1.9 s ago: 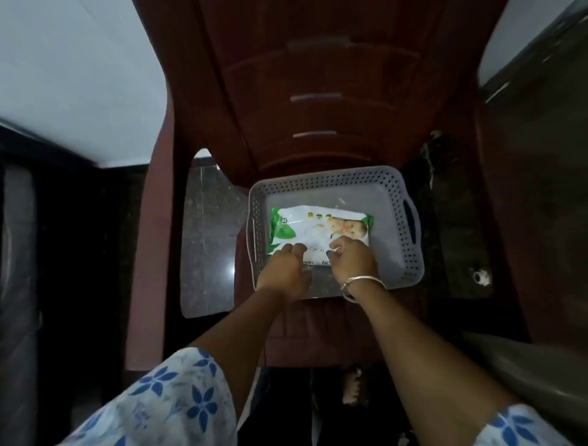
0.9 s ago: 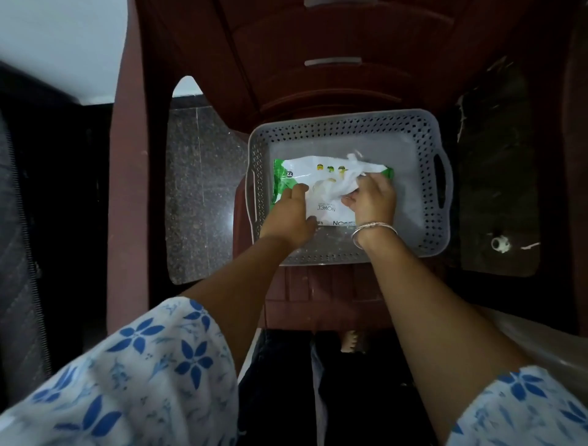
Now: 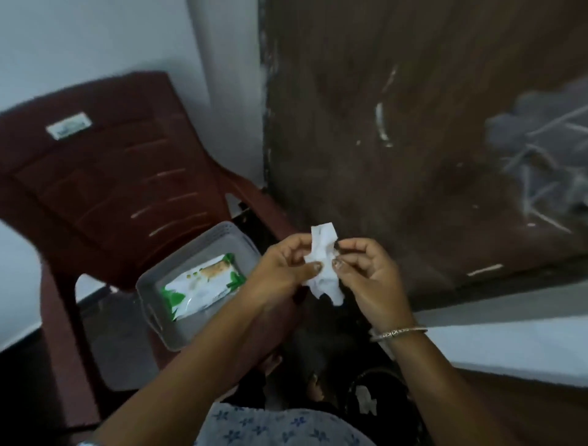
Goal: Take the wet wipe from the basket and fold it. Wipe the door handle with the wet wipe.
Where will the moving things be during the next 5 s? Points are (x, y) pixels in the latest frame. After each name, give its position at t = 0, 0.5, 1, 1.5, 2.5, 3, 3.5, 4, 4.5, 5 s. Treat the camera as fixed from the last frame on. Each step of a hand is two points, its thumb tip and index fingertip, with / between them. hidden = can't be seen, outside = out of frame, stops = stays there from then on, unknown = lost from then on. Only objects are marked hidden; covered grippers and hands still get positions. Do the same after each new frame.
white wet wipe: (323, 262) (461, 315) (484, 323) (482, 312) (489, 299) (498, 298) (521, 278) outside outside outside
left hand: (321, 267)/(325, 242) (456, 290)/(468, 295) (498, 299)/(518, 281) (498, 277)/(508, 290) (489, 285)/(502, 273) (510, 280)/(509, 278) (520, 293)/(526, 272) (531, 228)/(550, 215) (565, 176)/outside (572, 171)/outside
right hand: (332, 262)/(338, 245) (473, 305)/(481, 304) (505, 311)/(513, 300) (512, 294)/(515, 294) (514, 292)/(527, 281) (503, 297)/(521, 288) (515, 284)/(527, 274) outside outside outside

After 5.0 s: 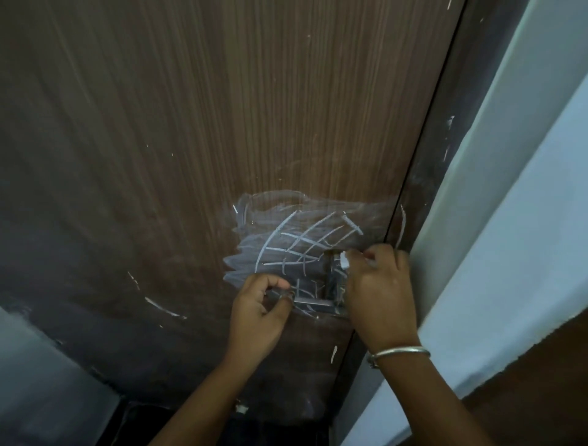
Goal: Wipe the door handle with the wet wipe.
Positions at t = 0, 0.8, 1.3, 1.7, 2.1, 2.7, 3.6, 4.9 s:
white wet wipe: (345, 260) (360, 259) (367, 280) (365, 286) (365, 286) (355, 310) (331, 319) (309, 301)
left hand: (287, 297)/(290, 287) (288, 307)/(292, 300) (286, 310)/(290, 302) (286, 311)/(290, 304) (288, 312)/(291, 303) (287, 315)/(291, 306) (283, 317)/(286, 308) (308, 317)/(313, 318)
right hand: (368, 280)/(357, 259) (370, 282)/(359, 259) (364, 282)/(359, 267) (362, 287)/(359, 275) (362, 287)/(360, 274) (353, 305)/(351, 294) (326, 314)/(332, 305) (309, 322)/(305, 311)

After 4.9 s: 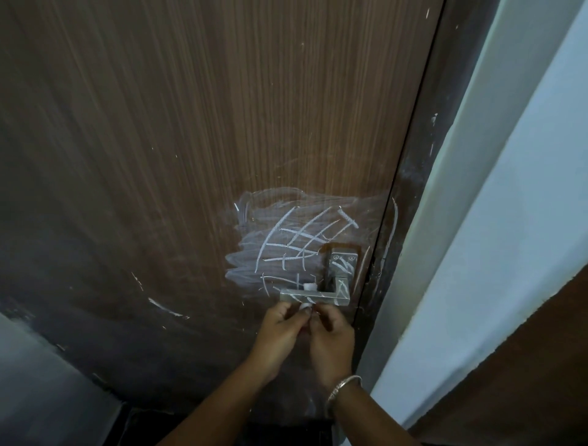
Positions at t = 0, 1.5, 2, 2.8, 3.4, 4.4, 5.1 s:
white wet wipe: (309, 294) (316, 286) (324, 278) (325, 271) (325, 269) (329, 263) (353, 261)
left hand: (309, 310)/(314, 311) (282, 284)/(314, 297) (298, 256)/(324, 278) (312, 253)/(329, 270) (324, 266)/(336, 270) (288, 284)/(297, 275) (278, 288)/(283, 281)
right hand: (310, 315)/(306, 304) (351, 316)/(346, 307) (342, 320)/(338, 313) (333, 326)/(331, 321) (323, 323)/(319, 318) (331, 279)/(330, 264) (352, 267)/(353, 265)

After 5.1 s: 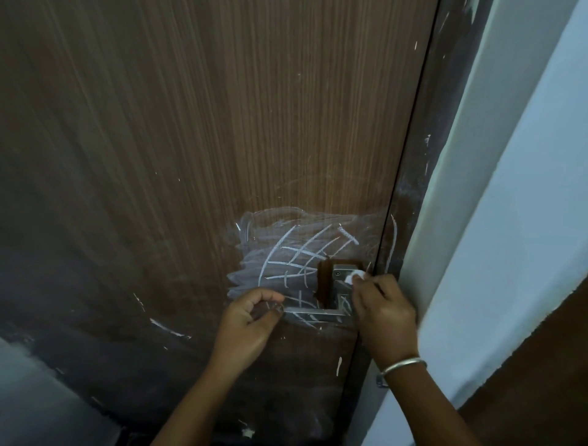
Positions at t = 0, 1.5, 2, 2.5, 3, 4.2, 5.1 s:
white wet wipe: (355, 277) (328, 289) (348, 295) (351, 323) (356, 310) (326, 298) (359, 315)
left hand: (280, 307)/(286, 299) (292, 310)/(296, 298) (279, 312)/(284, 302) (280, 316)/(285, 305) (272, 322)/(277, 312) (264, 336)/(268, 325) (272, 332)/(275, 314)
right hand: (354, 284)/(354, 281) (328, 314)/(329, 306) (360, 298)/(353, 299) (352, 317)/(350, 307) (359, 313)/(357, 304) (317, 313)/(329, 303) (357, 319)/(367, 319)

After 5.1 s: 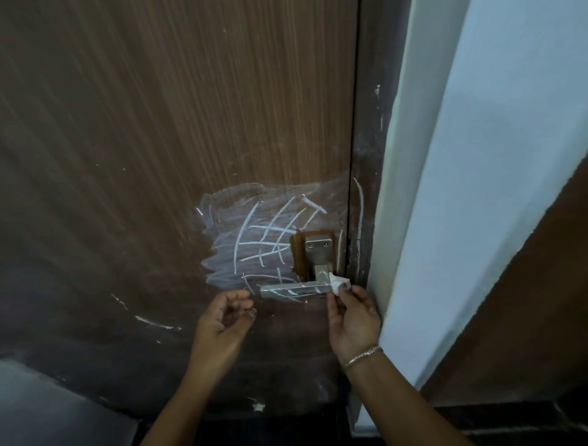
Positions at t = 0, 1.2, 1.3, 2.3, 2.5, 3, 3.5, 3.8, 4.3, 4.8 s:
white wet wipe: (339, 283) (333, 294) (328, 294) (319, 270) (329, 279) (320, 272) (324, 288) (318, 278) (309, 284) (278, 291)
left hand: (252, 311)/(251, 294) (257, 315)/(255, 293) (257, 316)/(254, 293) (260, 314)/(256, 287) (263, 313)/(258, 288) (263, 318)/(259, 291) (260, 319)/(254, 293) (260, 319)/(255, 291) (258, 322)/(256, 290) (250, 324)/(250, 295)
right hand: (337, 287)/(347, 286) (331, 290)/(330, 287) (328, 288)/(325, 286) (335, 279)/(319, 269) (335, 280)/(322, 278) (332, 279)/(316, 271) (333, 297)/(324, 296) (330, 308)/(324, 285) (321, 318)/(319, 306) (298, 317)/(294, 310)

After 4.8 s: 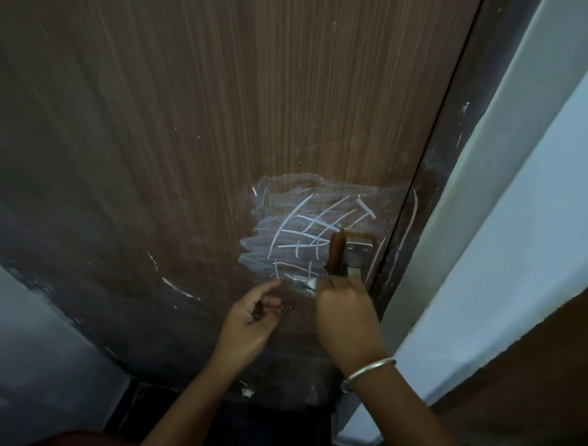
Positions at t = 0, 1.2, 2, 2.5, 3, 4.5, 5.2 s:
white wet wipe: (311, 284) (294, 281) (281, 293) (287, 293) (292, 299) (327, 301) (358, 293)
left hand: (278, 310)/(284, 282) (266, 317)/(269, 288) (287, 292)/(287, 281) (290, 297)/(297, 284) (289, 300)/(294, 284) (276, 311)/(301, 268) (277, 314)/(301, 269)
right hand: (327, 313)/(323, 306) (307, 315)/(304, 304) (287, 308)/(287, 294) (284, 324)/(292, 308) (285, 319)/(297, 301) (327, 300)/(321, 288) (347, 292)/(353, 278)

